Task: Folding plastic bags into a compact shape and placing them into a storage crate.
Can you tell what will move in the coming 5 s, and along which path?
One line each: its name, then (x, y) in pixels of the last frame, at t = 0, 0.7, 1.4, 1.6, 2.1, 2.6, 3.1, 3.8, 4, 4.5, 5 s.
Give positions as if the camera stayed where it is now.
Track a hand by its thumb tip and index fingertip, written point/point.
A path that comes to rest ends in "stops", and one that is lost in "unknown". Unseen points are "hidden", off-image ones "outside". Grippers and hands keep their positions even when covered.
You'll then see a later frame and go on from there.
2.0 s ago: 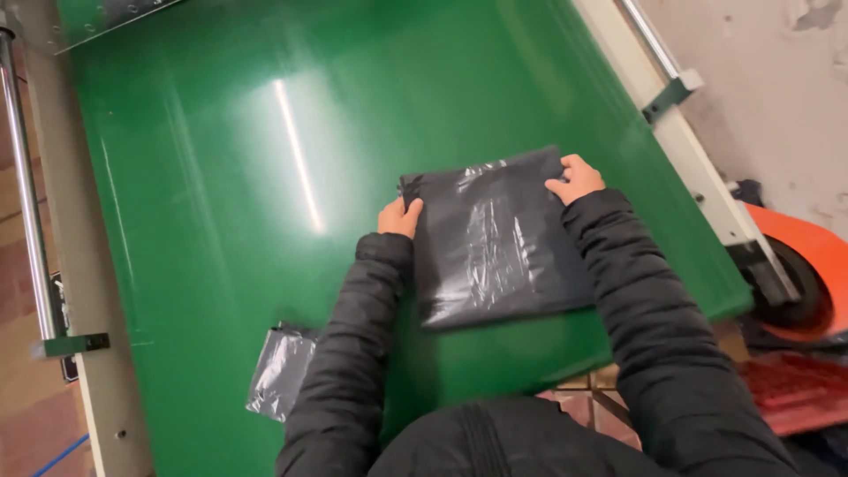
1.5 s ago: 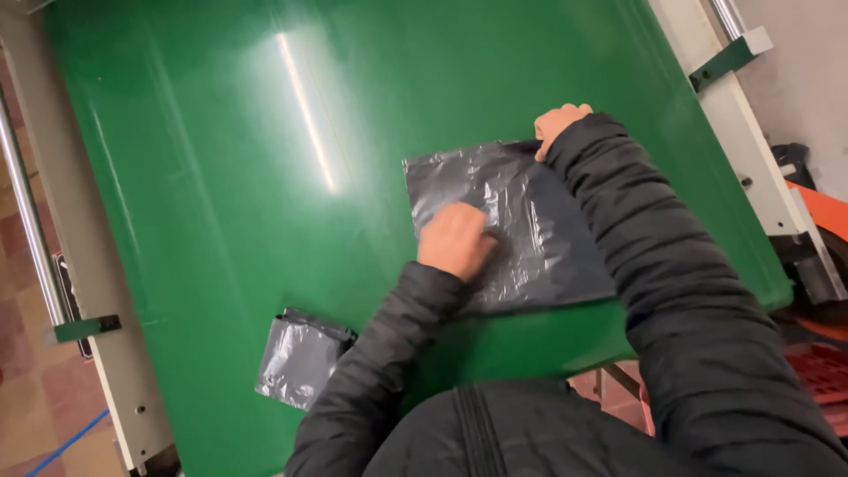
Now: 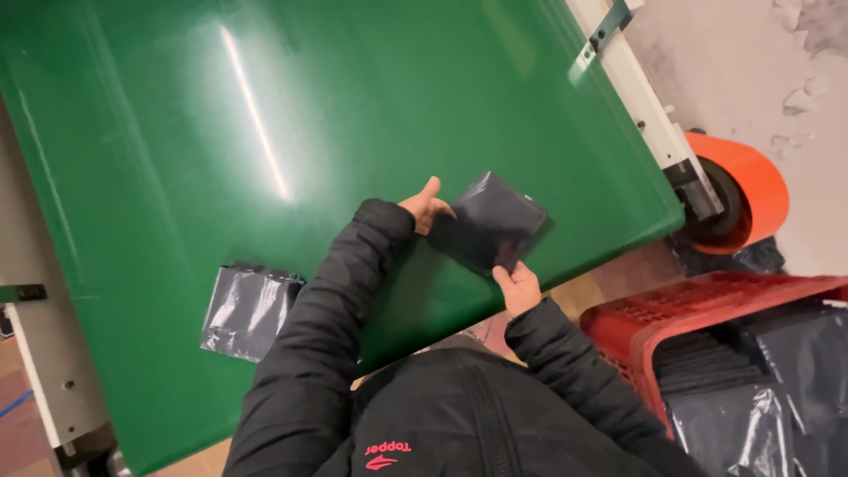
black plastic bag: (488, 223) (481, 269) (319, 296) (299, 334) outside outside hidden hidden hidden hidden hidden
black plastic bag: (249, 313) (249, 313) (305, 298) (295, 334) outside outside hidden hidden hidden hidden hidden
black plastic bag: hidden hidden hidden hidden hidden hidden hidden (334, 53) (334, 53) (334, 53) (546, 270)
left hand: (445, 193)/(455, 222) (441, 273)/(430, 257) (301, 277)/(273, 260) (288, 299)/(263, 292) outside (648, 459)/(647, 440) (473, 405)/(466, 407) (390, 446)/(371, 448) (418, 457)/(395, 447) (473, 428)/(477, 388) (530, 382)/(537, 371)
right hand: (494, 271)/(490, 259) (479, 286)/(499, 259) (328, 314)/(355, 277) (330, 346)/(344, 287) outside outside outside (561, 324)/(578, 314) (574, 331)/(589, 325) (575, 341)/(586, 332) (600, 385)/(598, 345)

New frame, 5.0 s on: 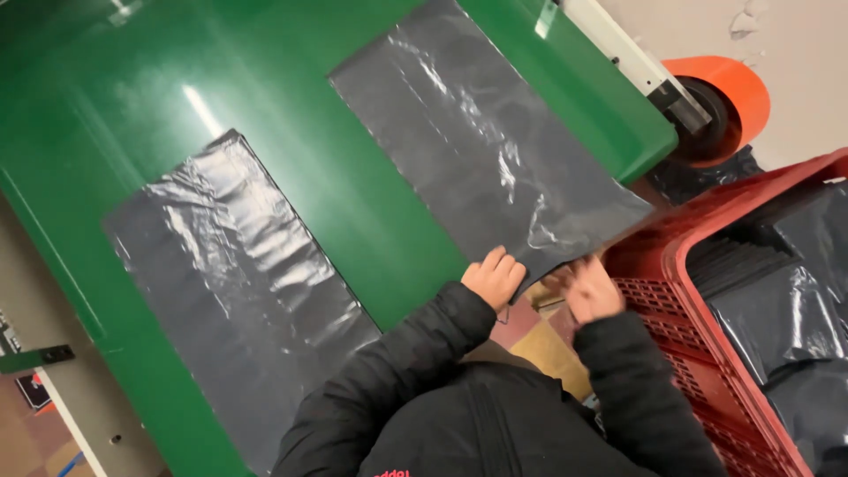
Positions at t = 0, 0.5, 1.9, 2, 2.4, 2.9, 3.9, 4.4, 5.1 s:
black plastic bag: (484, 152) (420, 194) (414, 197) (414, 196) (423, 206) (445, 212) (475, 260) stops
black plastic bag: (238, 298) (238, 298) (238, 298) (238, 298) (238, 298) (238, 298) (231, 249) (237, 273) (289, 284)
left hand: (508, 279)/(510, 265) (352, 193)/(360, 186) (345, 206)/(351, 199) (364, 225)/(341, 207) (393, 261)/(389, 258) (402, 184)/(417, 211) (286, 391)/(274, 368) (259, 421)/(260, 402) (197, 239)/(191, 237)
right hand: (576, 269)/(572, 238) (518, 173)/(515, 141) (485, 214)/(478, 210) (489, 216)/(482, 211) (456, 241)/(445, 222) (471, 248)/(464, 238) (369, 351)/(337, 339) (359, 363)/(339, 357) (297, 207)/(297, 187)

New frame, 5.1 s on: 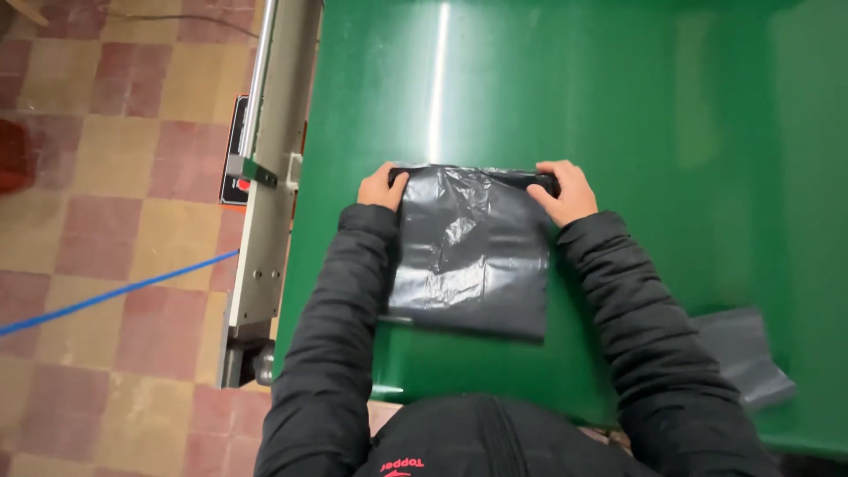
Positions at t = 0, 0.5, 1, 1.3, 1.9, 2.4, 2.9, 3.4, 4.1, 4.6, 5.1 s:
black plastic bag: (742, 358) (742, 358) (742, 358) (742, 358) (742, 358) (742, 358) (789, 277) (758, 287) outside outside outside
black plastic bag: (469, 252) (477, 237) (497, 285) (514, 319) (547, 311) (580, 320) (817, 290) (786, 299) outside outside outside
left hand: (406, 171)/(397, 165) (471, 226)/(467, 206) (391, 226)/(416, 217) (442, 318)/(443, 297) (502, 268)/(497, 274) (539, 276)/(527, 268) (734, 227)/(715, 216) (717, 250)/(709, 227) outside outside outside
right hand: (529, 188)/(538, 167) (524, 175)/(529, 160) (545, 303)/(539, 297) (547, 327)/(542, 311) (546, 329)/(542, 312) (570, 310)/(581, 302) (790, 284)/(834, 282) (749, 295)/(780, 291) outside outside outside

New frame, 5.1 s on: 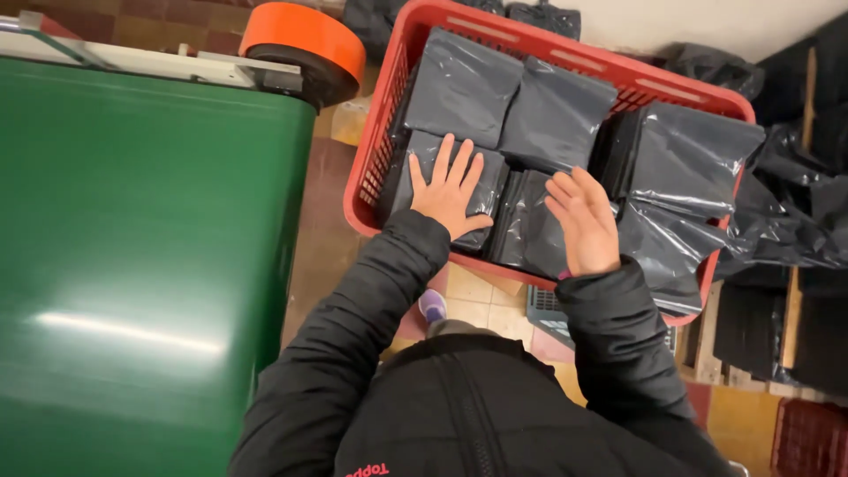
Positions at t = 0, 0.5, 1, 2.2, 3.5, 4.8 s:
black plastic bag: hidden outside outside outside outside (117, 445)
left hand: (488, 223)/(478, 154) (431, 295)/(402, 242) outside outside outside (124, 443)/(89, 457)
right hand: (573, 201)/(570, 173) (441, 243)/(431, 216) outside (44, 414)/(36, 407) outside (278, 342)/(289, 354)

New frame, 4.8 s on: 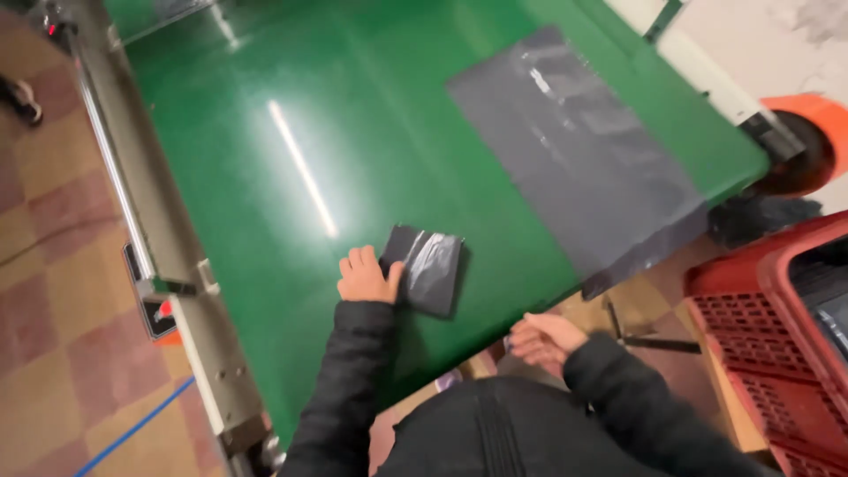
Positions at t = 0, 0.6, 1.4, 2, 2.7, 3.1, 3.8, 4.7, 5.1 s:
black plastic bag: (424, 269) (351, 227) (351, 227) (351, 227) (351, 227) (351, 227) (351, 227) (364, 264) (388, 320)
black plastic bag: (583, 159) (565, 131) (473, 138) (473, 130) (507, 141) (518, 155) (510, 169) (374, 262) (389, 319)
left hand: (408, 268)/(383, 253) (580, 243)/(587, 232) (400, 121)/(394, 122) (379, 145)/(421, 144) (473, 200)/(470, 198) (487, 147)/(484, 159) (484, 170)/(469, 166) (360, 240)/(343, 229) (394, 290)/(393, 274)
right hand: (532, 309)/(516, 321) (634, 267)/(649, 238) (498, 79)/(501, 43) (518, 108)/(513, 98) (504, 195)/(489, 168) (538, 178)/(531, 176) (522, 168)/(527, 142) (389, 250)/(384, 205) (401, 309)/(401, 267)

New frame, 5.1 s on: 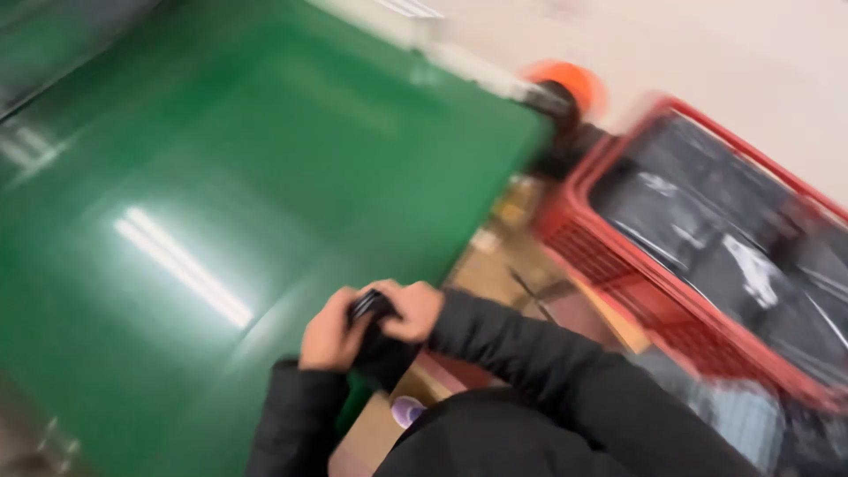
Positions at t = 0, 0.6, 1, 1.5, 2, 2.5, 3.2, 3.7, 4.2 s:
black plastic bag: (379, 339) (679, 223) (614, 143) hidden hidden hidden hidden hidden hidden
black plastic bag: (379, 339) (665, 227) (607, 143) (627, 144) hidden hidden hidden hidden hidden
black plastic bag: (60, 6) (60, 6) (60, 6) (60, 6) (60, 6) (60, 6) (382, 239) (376, 239) (357, 233)
left hand: (370, 310)/(362, 297) (597, 231)/(601, 203) (572, 247)/(574, 228) (422, 294)/(422, 306) (422, 317)/(406, 331) (445, 296)/(422, 269) (429, 314)/(429, 308) (262, 245)/(258, 246) (327, 235)/(307, 217)
right hand: (385, 324)/(367, 286) (698, 221)/(716, 198) (640, 150)/(647, 134) (650, 133)/(669, 100) (473, 230)/(473, 218) (487, 207)/(485, 208) (522, 242)/(521, 205) (367, 169)/(370, 148) (330, 169)/(324, 156)

